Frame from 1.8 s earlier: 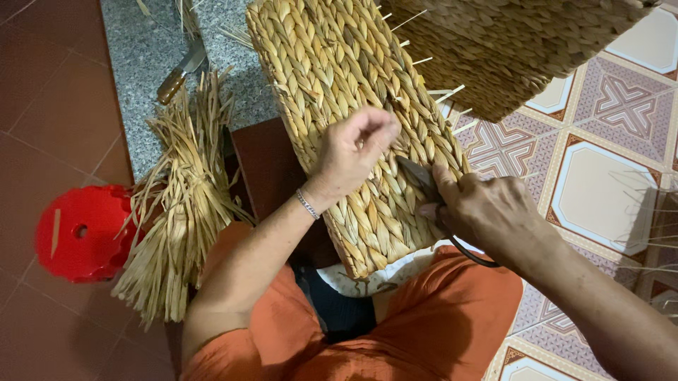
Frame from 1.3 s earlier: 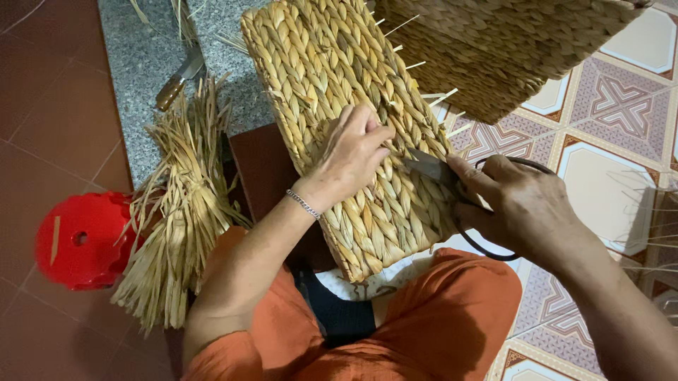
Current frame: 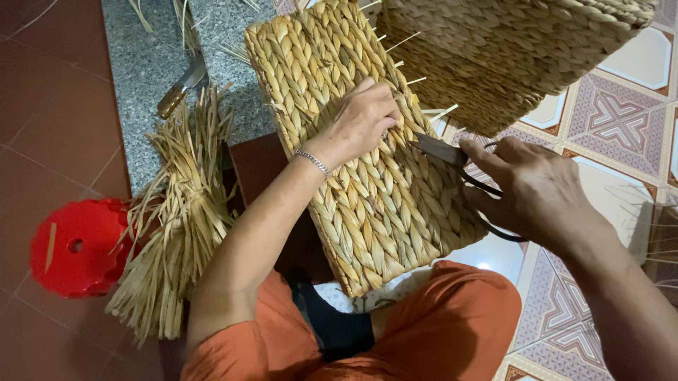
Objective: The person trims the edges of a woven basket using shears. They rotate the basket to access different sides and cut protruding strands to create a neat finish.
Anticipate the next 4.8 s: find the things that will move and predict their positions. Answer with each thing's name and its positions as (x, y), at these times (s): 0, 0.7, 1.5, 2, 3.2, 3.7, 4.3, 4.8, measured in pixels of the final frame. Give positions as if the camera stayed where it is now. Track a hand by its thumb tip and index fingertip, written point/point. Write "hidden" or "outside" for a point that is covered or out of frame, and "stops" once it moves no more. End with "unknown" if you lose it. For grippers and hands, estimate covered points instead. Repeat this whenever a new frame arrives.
black metal shears: (458, 158) (433, 145) (521, 167) (470, 156) (454, 155) (453, 156) (446, 218) (395, 202)
left hand: (396, 118)/(394, 120) (396, 114)/(390, 121) (429, 139)/(428, 139) (423, 130)/(416, 128) (421, 124)/(414, 125) (404, 92)/(403, 99) (332, 170)/(338, 165) (339, 174)/(333, 173)
right hand: (471, 190)/(464, 145) (446, 161)/(446, 123) (515, 204)/(530, 160) (478, 188)/(479, 142) (468, 171)/(469, 133) (462, 183)/(469, 146) (456, 255)/(447, 202) (402, 235)/(394, 186)

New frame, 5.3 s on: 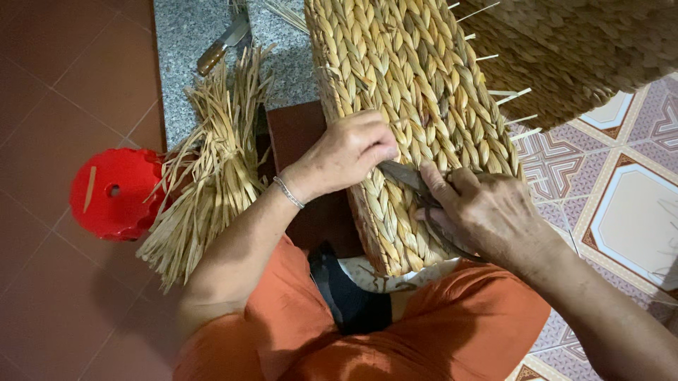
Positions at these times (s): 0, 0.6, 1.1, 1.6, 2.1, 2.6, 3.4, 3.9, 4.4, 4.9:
black metal shears: (426, 188) (535, 214) (491, 216) (470, 218) (519, 243) (562, 248) (531, 220) (536, 213) (534, 206) (525, 207)
left hand: (393, 146)/(383, 149) (421, 169)/(420, 167) (425, 180)/(419, 179) (429, 182)/(424, 181) (305, 82)/(308, 84) (398, 161)/(395, 128) (443, 252)/(460, 204) stops
right hand: (431, 209)/(426, 164) (534, 253)/(543, 198) (491, 259)/(497, 201) (478, 250)/(475, 196) (510, 278)/(527, 224) (570, 266)/(547, 234) (526, 239)/(521, 215) (533, 231)/(521, 197) (528, 224)/(522, 188) (520, 217)/(516, 197)

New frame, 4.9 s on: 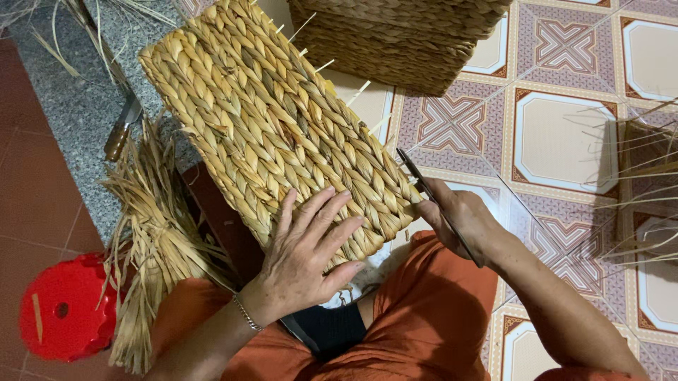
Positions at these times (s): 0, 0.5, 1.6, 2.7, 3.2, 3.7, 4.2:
black metal shears: (427, 190) (432, 177) (428, 168) (409, 154) (403, 147) (398, 144) (405, 138)
right hand: (424, 203)/(419, 182) (425, 202)/(423, 171) (434, 178)/(416, 169) (412, 157)/(409, 166) (399, 157)/(404, 147) (399, 149)/(401, 154) (421, 127)/(398, 147)

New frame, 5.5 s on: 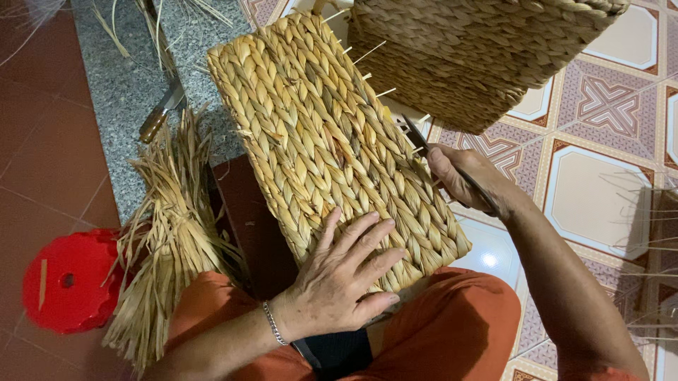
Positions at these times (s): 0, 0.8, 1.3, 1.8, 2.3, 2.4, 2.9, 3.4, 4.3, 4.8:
rectangular woven basket: (337, 161) (335, 163) (337, 164) (338, 167) (339, 167) (339, 166) (323, 170) (327, 173) (333, 172) (334, 171)
black metal shears: (427, 150) (438, 143) (418, 130) (410, 125) (409, 123) (414, 117) (418, 112) (390, 110) (383, 99) (395, 79)
left hand: (394, 301)/(398, 251) (394, 303)/(398, 254) (395, 306)/(399, 255) (397, 309)/(401, 258) (394, 325)/(402, 257) (386, 331)/(402, 257) (328, 318)/(372, 270) (333, 323)/(370, 275) (335, 321)/(372, 273) (356, 326)/(377, 273)
right hand: (432, 151)/(427, 163) (454, 123)/(422, 140) (429, 117)/(420, 143) (417, 114)/(414, 140) (416, 110)/(414, 139) (421, 106)/(413, 132) (451, 94)/(405, 116) (393, 95)/(395, 124) (385, 87)/(389, 116) (399, 54)/(383, 84)

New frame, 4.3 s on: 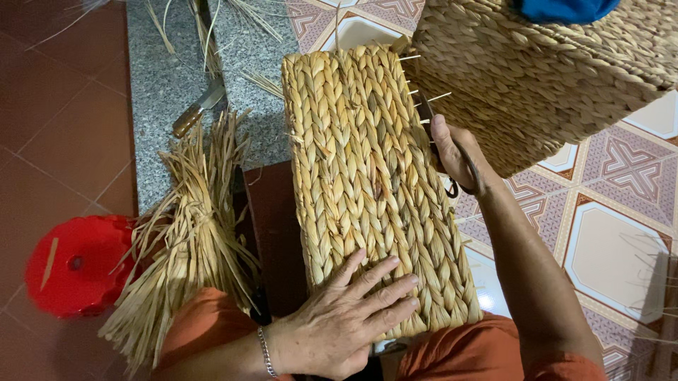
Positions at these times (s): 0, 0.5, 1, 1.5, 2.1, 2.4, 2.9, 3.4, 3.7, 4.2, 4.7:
rectangular woven basket: (376, 193) (376, 192) (378, 190) (378, 191) (371, 170) (379, 169) (365, 186) (434, 210) (421, 205) (418, 208) (416, 208)
black metal shears: (432, 129) (445, 112) (420, 83) (424, 81) (517, 226) (484, 335) (504, 299) (652, 215) (595, 189) (535, 224) (489, 218)
left hand: (362, 345)/(409, 302) (383, 354)/(412, 302) (398, 341)/(415, 303) (400, 347)/(415, 302) (307, 157)/(305, 134) (297, 55)/(276, 36) (267, 76)/(246, 65) (256, 248)/(241, 225) (270, 280)/(251, 264) (457, 192)/(458, 184) (444, 179)/(444, 181)
right hand: (439, 119)/(432, 146) (457, 90)/(430, 114) (423, 65)/(414, 97) (436, 64)/(421, 95) (509, 237)/(491, 225) (457, 332)/(471, 314) (479, 299)/(490, 285) (617, 216)/(619, 204) (574, 200)/(586, 180) (534, 258)/(539, 208) (500, 248)/(496, 204)

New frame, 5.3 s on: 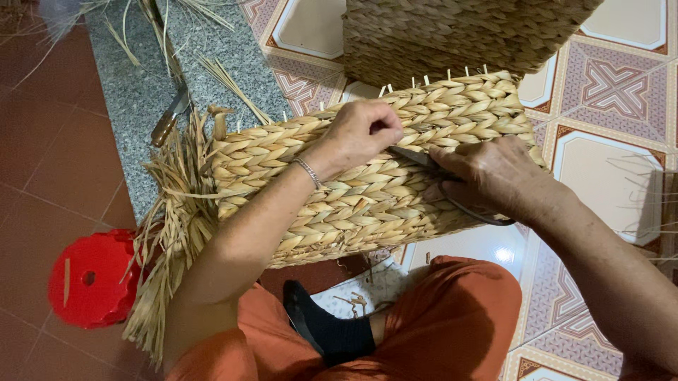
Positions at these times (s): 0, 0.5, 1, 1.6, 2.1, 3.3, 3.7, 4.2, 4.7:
black metal shears: (432, 165) (455, 144) (417, 140) (408, 152) (492, 189) (425, 224) (428, 218) (422, 217) (423, 219)
left hand: (398, 132)/(394, 133) (377, 121)/(376, 120) (369, 115)/(365, 117) (370, 111)/(367, 112) (353, 174)/(355, 177) (359, 215)/(363, 210) (361, 213)/(362, 207) (359, 207)/(361, 210) (345, 214)/(366, 207)
right hand: (446, 186)/(430, 148) (465, 178)/(456, 130) (427, 170)/(416, 126) (420, 175)/(409, 136) (498, 224)/(494, 177) (435, 255)/(425, 210) (437, 249)/(429, 206) (438, 249)/(429, 208) (435, 252)/(427, 211)

